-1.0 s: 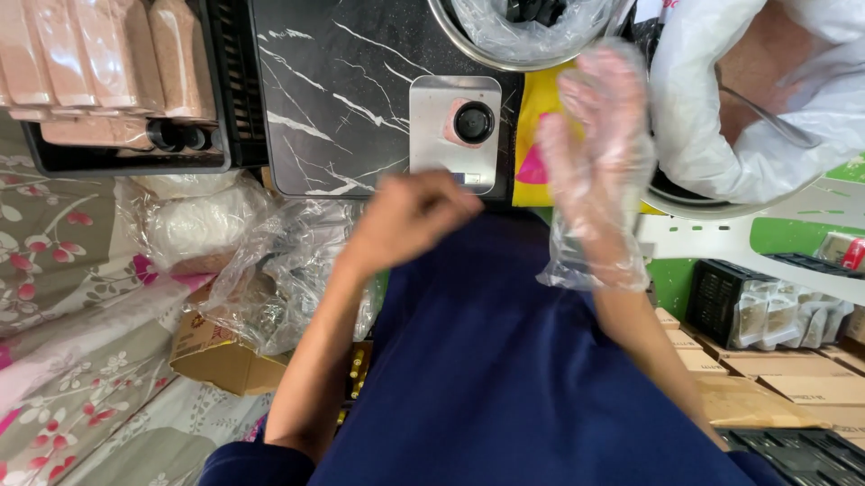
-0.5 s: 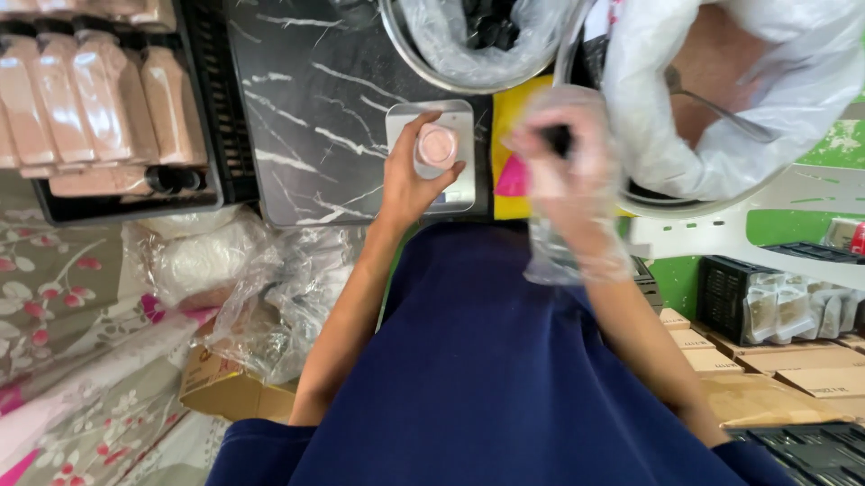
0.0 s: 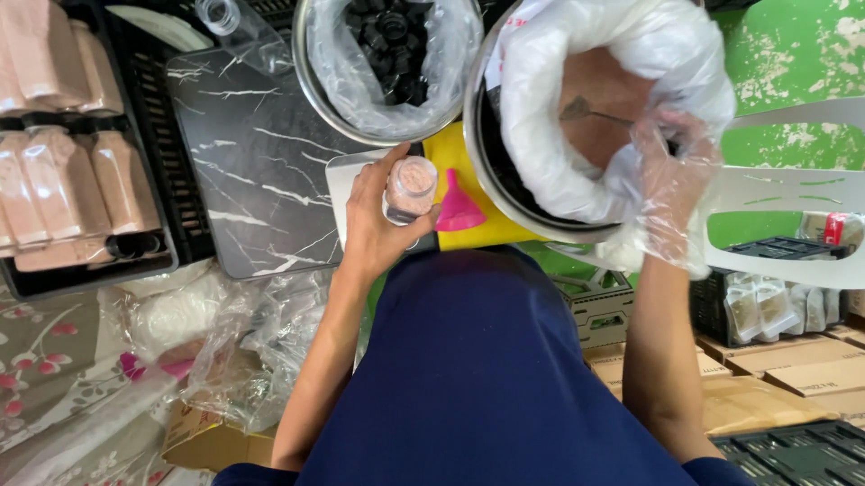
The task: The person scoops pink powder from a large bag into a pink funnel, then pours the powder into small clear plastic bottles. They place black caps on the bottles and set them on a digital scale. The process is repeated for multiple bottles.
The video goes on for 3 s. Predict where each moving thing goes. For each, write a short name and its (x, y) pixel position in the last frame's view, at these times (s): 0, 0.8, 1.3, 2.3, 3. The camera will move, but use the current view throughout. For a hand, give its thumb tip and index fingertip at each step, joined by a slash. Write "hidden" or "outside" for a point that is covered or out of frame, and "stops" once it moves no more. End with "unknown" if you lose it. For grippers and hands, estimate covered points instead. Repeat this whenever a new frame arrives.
small clear bottle of pink powder: (409, 189) (553, 141) (569, 137) (507, 180) (370, 207)
black bottle cap: (672, 143) (784, 188) (815, 204) (698, 167) (352, 216)
metal spoon: (618, 120) (737, 136) (763, 148) (645, 141) (586, 168)
left hand: (442, 208)/(407, 147) (551, 175)/(535, 119) (559, 172)/(549, 116) (532, 203)/(499, 148) (396, 216)/(363, 191)
right hand: (629, 124)/(648, 122) (824, 148)/(794, 149) (861, 160)/(792, 173) (662, 163)/(684, 126) (333, 227)/(334, 179)

